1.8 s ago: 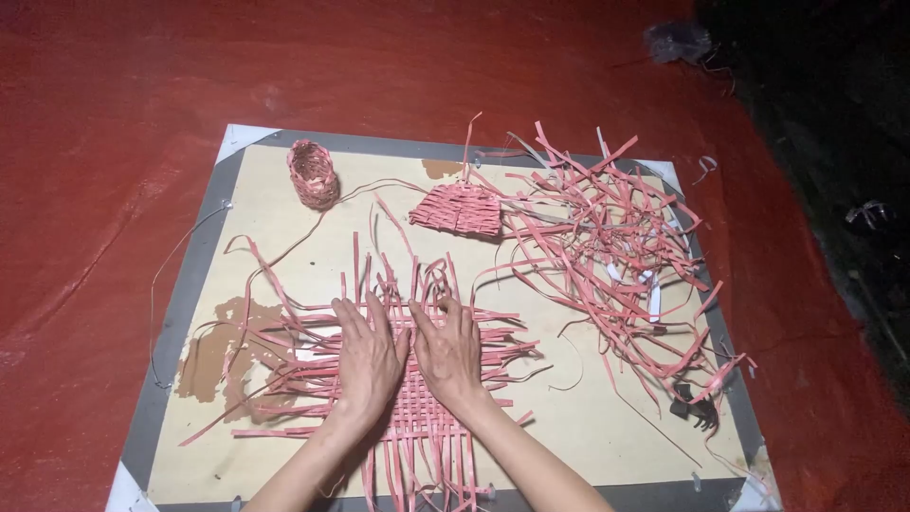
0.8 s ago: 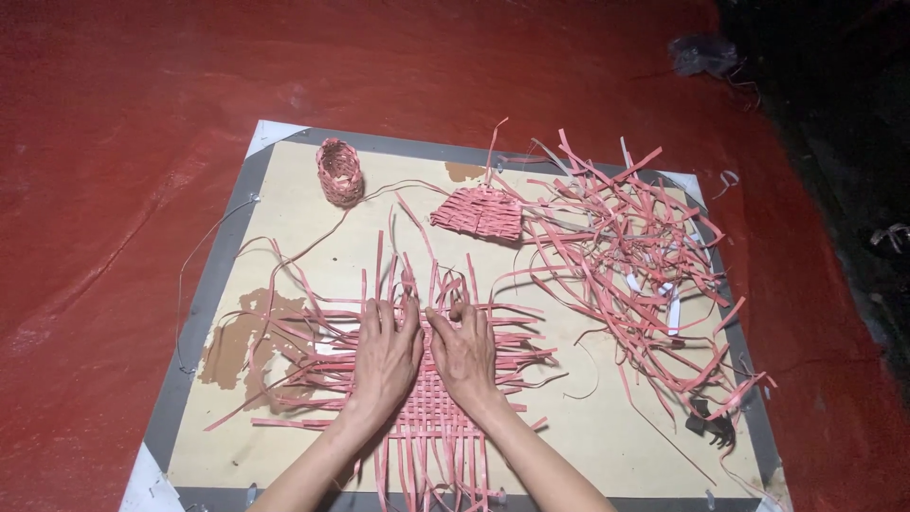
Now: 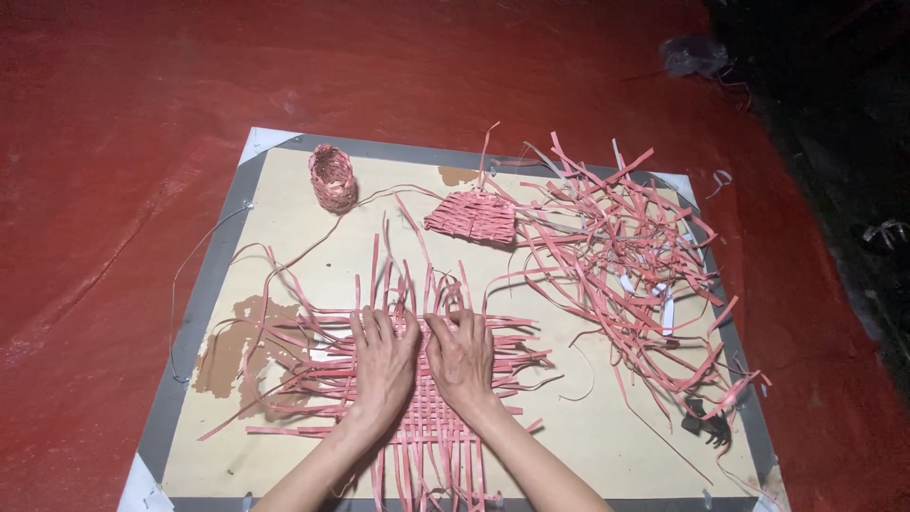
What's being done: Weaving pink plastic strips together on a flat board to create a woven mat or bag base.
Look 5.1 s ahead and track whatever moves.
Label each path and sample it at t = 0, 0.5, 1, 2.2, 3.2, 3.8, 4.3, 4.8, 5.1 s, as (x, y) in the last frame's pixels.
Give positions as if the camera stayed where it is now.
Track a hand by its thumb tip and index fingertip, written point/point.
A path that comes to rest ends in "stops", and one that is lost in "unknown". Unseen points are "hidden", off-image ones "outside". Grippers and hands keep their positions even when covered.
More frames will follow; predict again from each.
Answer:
left hand: (393, 348)/(405, 310) (389, 350)/(404, 315) (415, 346)/(407, 312) (413, 345)/(406, 316) (412, 348)/(407, 315) (412, 347)/(407, 314) (412, 348)/(398, 314) (404, 350)/(408, 318) (417, 355)/(405, 315)
right hand: (437, 338)/(430, 316) (436, 337)/(429, 311) (433, 339)/(431, 314) (433, 337)/(432, 320) (444, 351)/(453, 317) (443, 349)/(448, 311) (442, 351)/(446, 317) stops

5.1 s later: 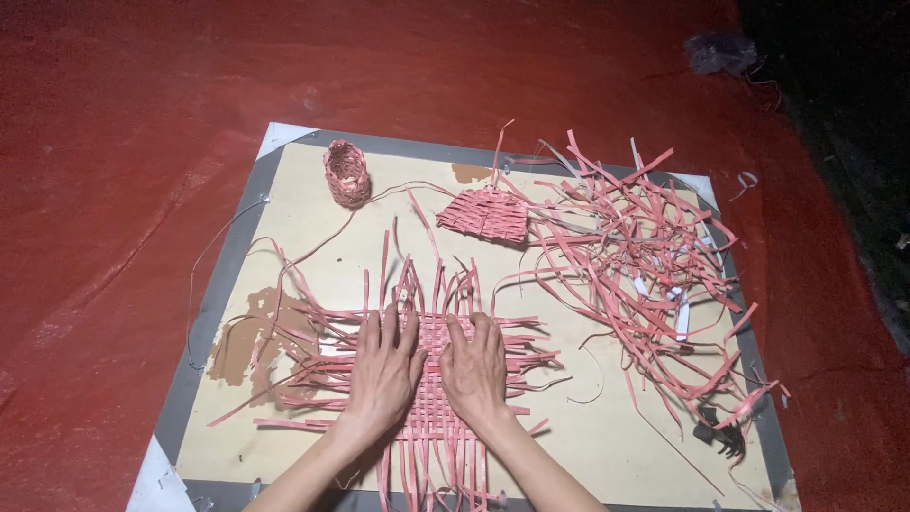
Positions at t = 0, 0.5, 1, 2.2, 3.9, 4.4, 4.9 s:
left hand: (425, 350)/(414, 310) (418, 352)/(413, 310) (421, 348)/(406, 308) (422, 349)/(388, 311) (449, 378)/(462, 362) (466, 332)/(500, 312) (480, 342)/(495, 313)
right hand: (452, 346)/(454, 315) (423, 341)/(427, 304) (423, 340)/(428, 308) (431, 349)/(432, 311) outside (478, 409)/(500, 371) (477, 411)/(492, 370)

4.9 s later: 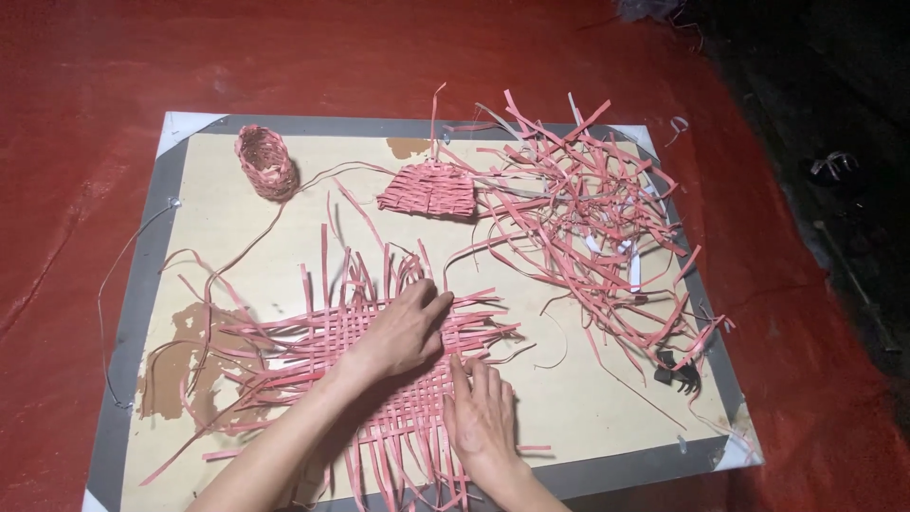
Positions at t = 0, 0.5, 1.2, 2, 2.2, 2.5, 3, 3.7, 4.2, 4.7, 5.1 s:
left hand: (438, 328)/(450, 296) (423, 335)/(455, 297) (422, 340)/(450, 298) (425, 338)/(448, 295) (424, 339)/(449, 295) (425, 338)/(449, 294) (423, 337)/(447, 294) (426, 328)/(447, 295) (429, 355)/(454, 303) (425, 369)/(451, 296) (427, 369)/(450, 294)
right hand: (444, 398)/(454, 355) (435, 388)/(459, 350) (434, 388)/(455, 350) (437, 388)/(455, 348) (438, 389)/(450, 350) (436, 388)/(442, 349) (433, 386)/(443, 351) (490, 372)/(482, 334) (445, 417)/(459, 381) (444, 416)/(458, 377) (454, 413)/(457, 377)

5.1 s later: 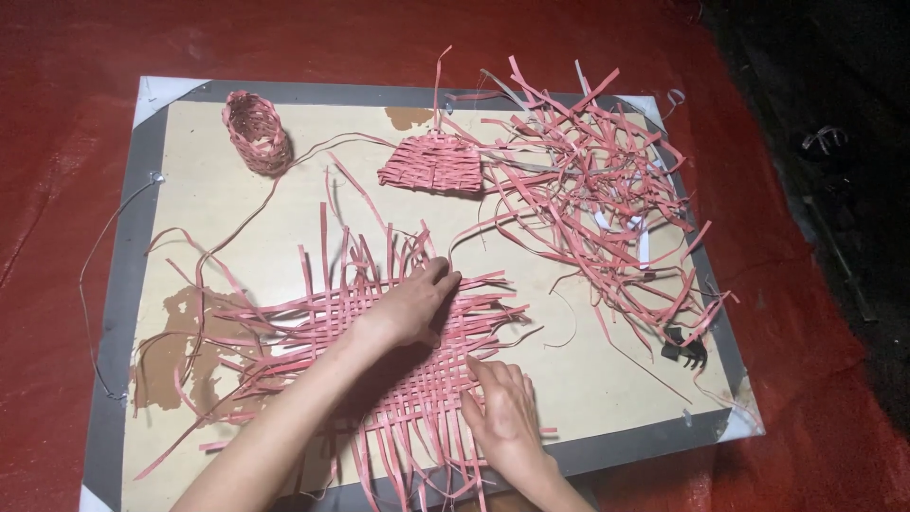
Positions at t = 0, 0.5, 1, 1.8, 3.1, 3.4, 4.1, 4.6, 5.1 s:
left hand: (435, 349)/(457, 272) (434, 348)/(455, 272) (432, 348)/(456, 270) (434, 348)/(455, 271) (431, 350)/(454, 269) (431, 349)/(455, 269) (365, 293)/(383, 238) (394, 376)/(360, 316) (377, 333)/(359, 283)
right hand: (466, 394)/(467, 357) (467, 406)/(468, 359) (473, 410)/(469, 370) (478, 408)/(476, 380) (445, 365)/(467, 316) (445, 360)/(463, 315) (523, 339)/(516, 294) (414, 362)/(434, 302) (385, 337)/(396, 289)

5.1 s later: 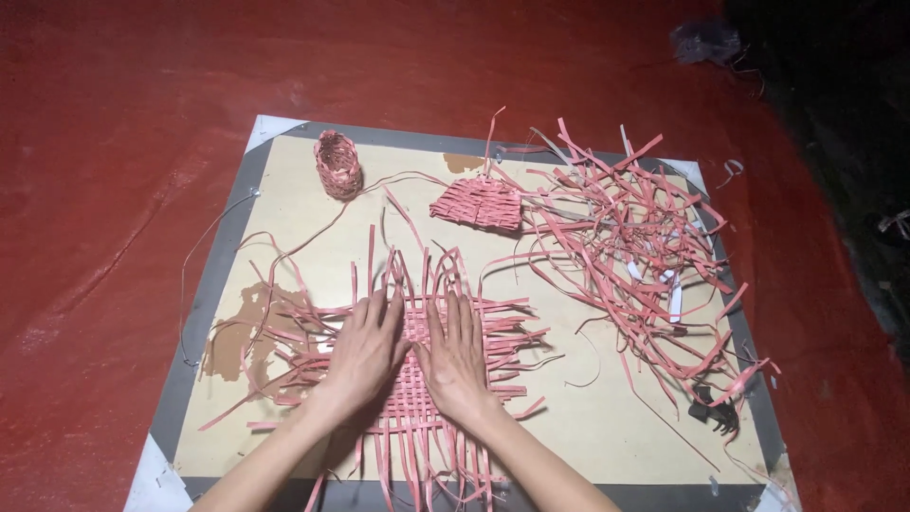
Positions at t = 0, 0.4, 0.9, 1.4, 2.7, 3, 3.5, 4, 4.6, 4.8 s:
pink woven mat with loose strip ends: (412, 363) (408, 367) (409, 366) (407, 367) (415, 373) (421, 384) (407, 373) (407, 372) (419, 370) (419, 370)
left hand: (408, 344)/(399, 297) (411, 336)/(399, 291) (411, 336)/(405, 296) (412, 336)/(405, 300) (397, 339)/(399, 302) (338, 320)/(351, 294) (383, 351)/(382, 315) (383, 352)/(388, 325) (398, 358)/(397, 328) (400, 370)/(405, 340)
right hand: (415, 347)/(431, 306) (418, 345)/(434, 299) (417, 343)/(427, 298) (417, 342)/(429, 299) (434, 336)/(438, 303) (517, 306)/(503, 277) (425, 344)/(423, 314) (429, 342)/(425, 315) (674, 284)/(664, 276) (590, 282)/(602, 290)

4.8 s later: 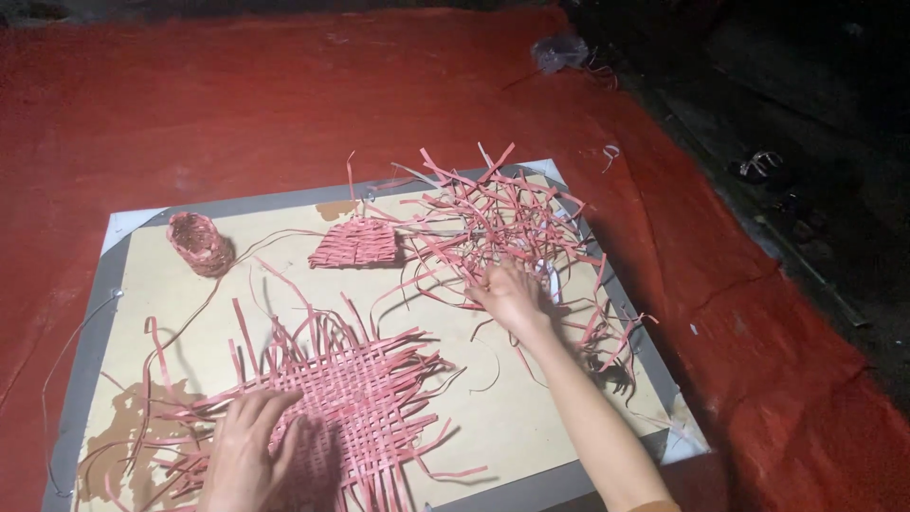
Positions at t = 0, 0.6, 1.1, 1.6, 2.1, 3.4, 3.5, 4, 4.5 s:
single long pink plastic strip: (481, 289) (507, 259) (537, 242) (545, 208) (596, 129) (303, 466) (304, 465) (317, 478) (323, 455)
left hand: (298, 428)/(299, 396) (296, 447)/(299, 412) outside outside outside outside outside outside outside
right hand: (466, 290)/(480, 295) (501, 262)/(499, 256) (529, 248)/(537, 229) (554, 219)/(549, 220) (621, 169)/(619, 163) (479, 407)/(463, 389) (468, 391)/(460, 387) (471, 385)/(466, 388) (463, 377)/(451, 365)

